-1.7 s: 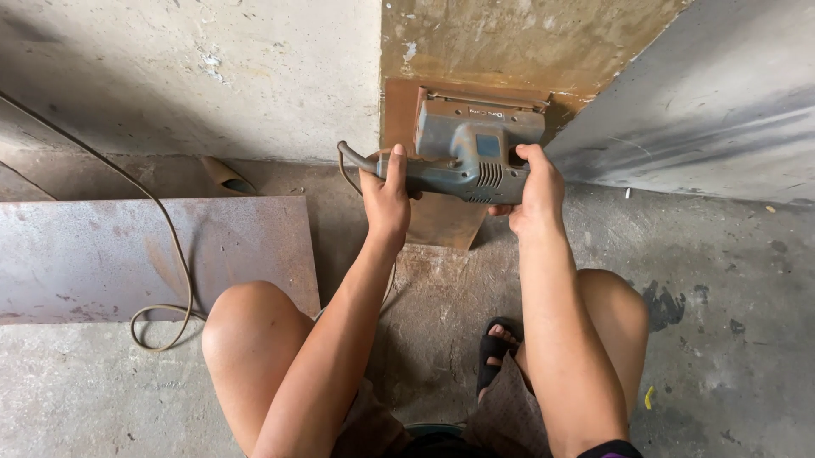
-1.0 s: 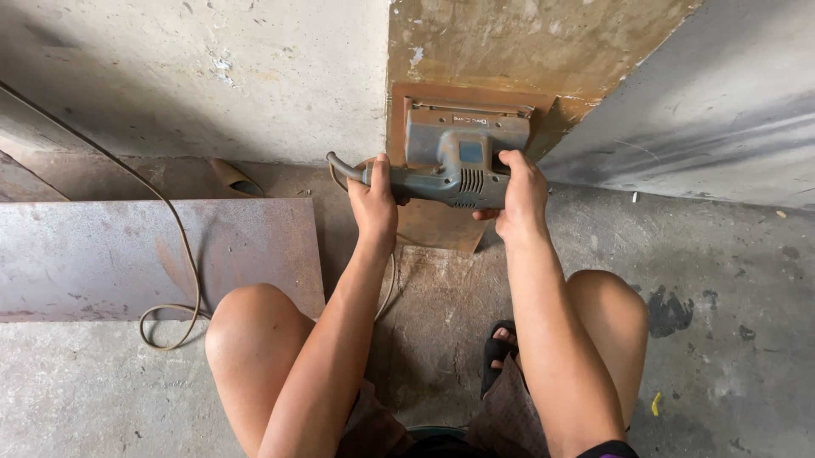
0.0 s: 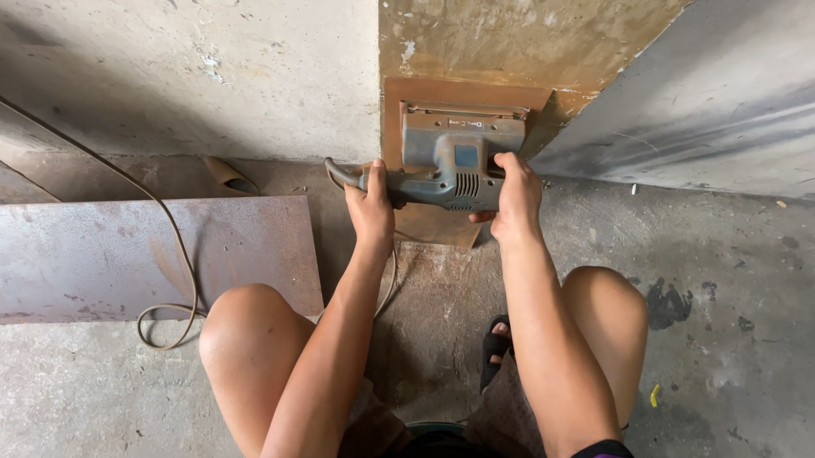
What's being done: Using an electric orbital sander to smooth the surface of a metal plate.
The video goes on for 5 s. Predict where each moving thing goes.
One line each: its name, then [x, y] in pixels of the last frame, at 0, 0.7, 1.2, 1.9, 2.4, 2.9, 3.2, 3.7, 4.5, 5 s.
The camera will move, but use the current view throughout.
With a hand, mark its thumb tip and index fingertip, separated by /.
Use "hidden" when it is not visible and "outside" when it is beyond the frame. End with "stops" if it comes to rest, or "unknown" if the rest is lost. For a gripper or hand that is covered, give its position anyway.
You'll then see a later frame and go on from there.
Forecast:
grey-blue corded orbital sander: [455, 162] [444, 177] [444, 183] [434, 197] [439, 199] [448, 191] [431, 203] [431, 194] [442, 189] [440, 194]
left hand: [376, 161]/[373, 171] [369, 178]/[366, 187] [372, 181]/[369, 191] [363, 192]/[360, 202] [371, 192]/[368, 203] [380, 187]/[378, 197] [364, 198]/[361, 208] [361, 192]/[360, 201] [371, 186]/[370, 195] [370, 194]/[368, 203]
right hand: [497, 155]/[494, 160] [483, 173]/[481, 176] [483, 179]/[480, 183] [467, 193]/[466, 199] [472, 197]/[471, 204] [485, 190]/[485, 197] [464, 201]/[466, 206] [468, 189]/[469, 195] [482, 182]/[478, 189] [478, 188]/[475, 196]

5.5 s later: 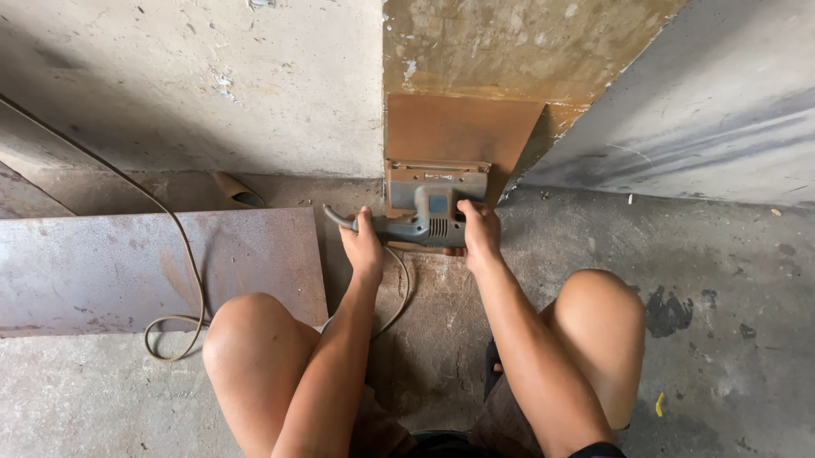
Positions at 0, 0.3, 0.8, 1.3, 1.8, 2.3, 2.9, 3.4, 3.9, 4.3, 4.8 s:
grey-blue corded orbital sander: [429, 207] [455, 187] [441, 195] [429, 203] [430, 210] [436, 191] [449, 175] [425, 207] [425, 202] [434, 189] [450, 164]
left hand: [365, 208]/[361, 217] [387, 185]/[384, 194] [370, 196]/[372, 209] [364, 203]/[363, 217] [365, 207]/[365, 223] [366, 187]/[365, 203] [375, 170]/[372, 183] [367, 207]/[363, 218] [367, 202]/[363, 213] [371, 186]/[366, 196] [383, 163]/[378, 174]
right hand: [463, 201]/[463, 207] [492, 183]/[488, 191] [472, 185]/[473, 193] [447, 191]/[457, 201] [444, 199]/[458, 208] [456, 182]/[471, 194] [474, 169]/[485, 184] [440, 197]/[456, 205] [442, 196]/[456, 205] [459, 184]/[471, 194] [480, 159]/[490, 174]

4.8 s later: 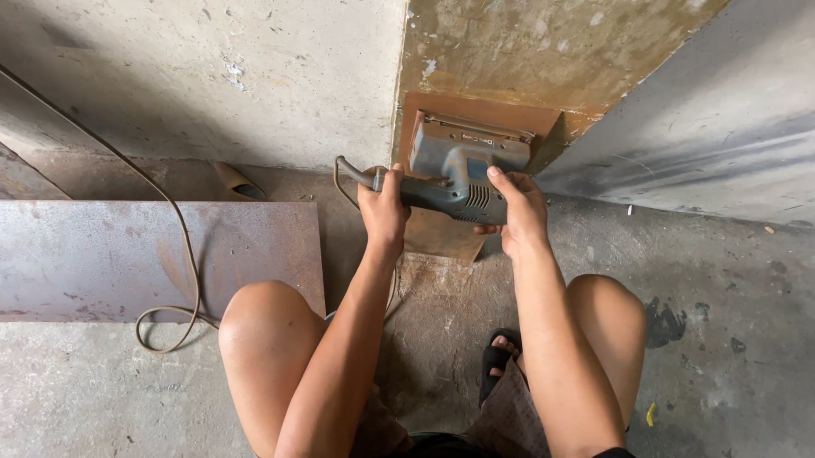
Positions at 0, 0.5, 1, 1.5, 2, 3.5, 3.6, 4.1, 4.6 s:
grey-blue corded orbital sander: [463, 170] [460, 165] [492, 161] [501, 158] [501, 155] [452, 163] [441, 165] [460, 160] [473, 163]
left hand: [396, 166]/[389, 177] [388, 159]/[381, 164] [415, 163]/[408, 169] [422, 156]/[414, 163] [420, 158]/[413, 166] [372, 164]/[372, 170] [364, 167]/[365, 173] [376, 157]/[373, 162] [393, 158]/[390, 166]
right hand: [494, 167]/[502, 182] [498, 156]/[496, 173] [544, 145]/[532, 168] [555, 143]/[538, 168] [556, 141]/[539, 165] [509, 154]/[495, 174] [497, 155]/[484, 174] [518, 151]/[502, 174] [530, 154]/[513, 174]

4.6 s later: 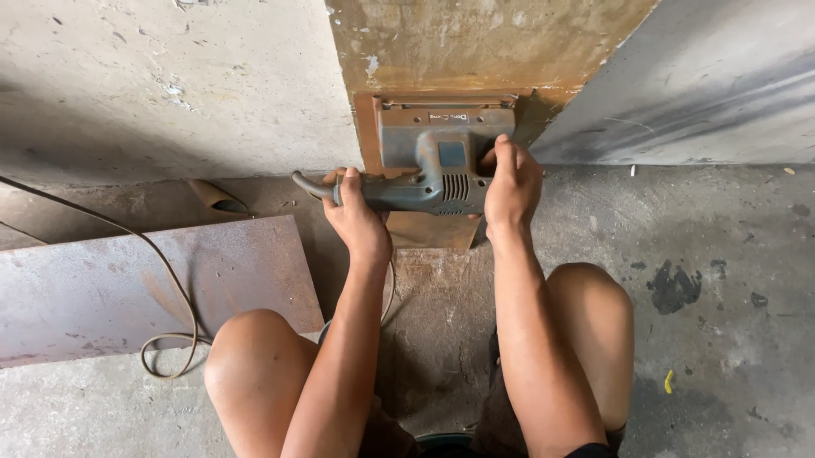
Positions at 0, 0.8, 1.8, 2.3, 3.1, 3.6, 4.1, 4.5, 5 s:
grey-blue corded orbital sander: [439, 159] [419, 177] [415, 181] [415, 186] [438, 169] [445, 163] [453, 161] [451, 164] [460, 172]
left hand: [347, 169]/[346, 177] [334, 186]/[334, 193] [337, 193]/[336, 198] [337, 194]/[337, 200] [354, 181]/[353, 189] [360, 176]/[358, 183] [368, 178]/[366, 184] [369, 181]/[365, 188] [380, 184]/[377, 192]
right hand: [504, 139]/[489, 161] [476, 156]/[463, 179] [471, 161]/[457, 181] [468, 168]/[455, 187] [495, 150]/[478, 168] [502, 143]/[483, 163] [512, 138]/[493, 159] [513, 141]/[495, 161] [522, 148]/[501, 167]

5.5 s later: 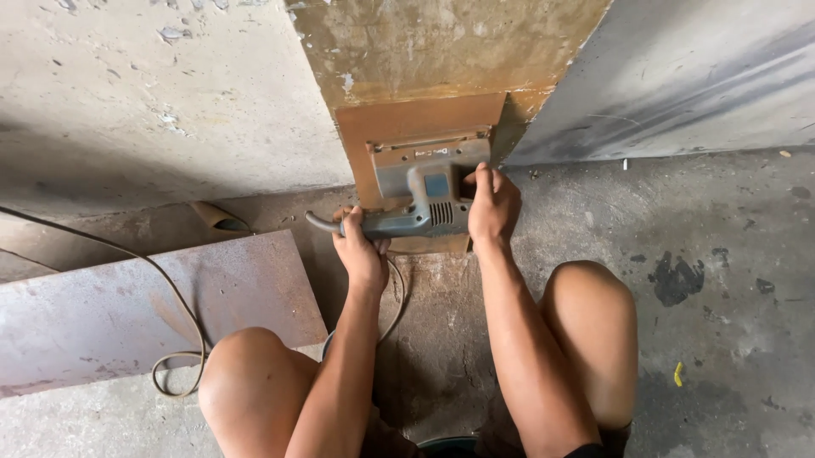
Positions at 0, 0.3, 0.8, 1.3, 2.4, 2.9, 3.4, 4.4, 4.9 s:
grey-blue corded orbital sander: [427, 191] [415, 200] [417, 200] [416, 200] [417, 206] [412, 206] [405, 205] [401, 209] [407, 206]
left hand: [357, 207]/[356, 215] [347, 212]/[346, 219] [347, 208]/[344, 215] [350, 212]/[347, 219] [352, 217]/[350, 223] [349, 218]/[347, 224] [341, 217]/[339, 224] stops
right hand: [481, 165]/[467, 183] [467, 178]/[453, 192] [471, 181]/[455, 193] [469, 182]/[454, 193] [469, 190]/[455, 202] [465, 187]/[450, 202] [458, 185]/[444, 199] [454, 187]/[439, 203] [462, 180]/[445, 197]

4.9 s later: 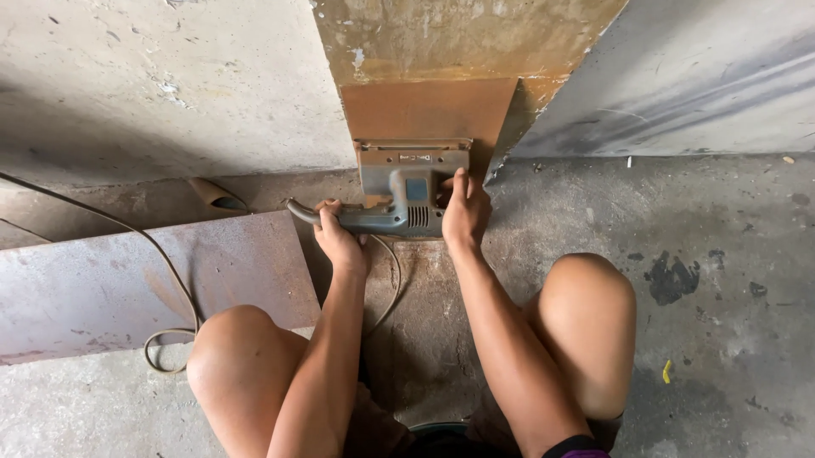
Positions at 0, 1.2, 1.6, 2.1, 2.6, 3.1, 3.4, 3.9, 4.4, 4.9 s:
grey-blue corded orbital sander: [406, 193] [420, 205] [408, 200] [412, 199] [418, 193] [427, 189] [420, 206] [418, 204] [418, 196] [407, 189]
left hand: [336, 202]/[334, 208] [356, 210]/[353, 218] [343, 209]/[341, 217] [348, 205]/[345, 210] [351, 199]/[348, 204] [358, 193]/[353, 199] [359, 210]/[355, 214] [359, 208]/[355, 214] [359, 198]/[353, 202] [338, 195]/[335, 201]
right hand: [462, 169]/[444, 186] [473, 177]/[457, 196] [462, 175]/[446, 195] [470, 179]/[452, 194] [476, 178]/[458, 191] [484, 175]/[466, 186] [468, 195]/[455, 204] [466, 199]/[453, 206] [471, 196]/[459, 200] [457, 177]/[443, 188]

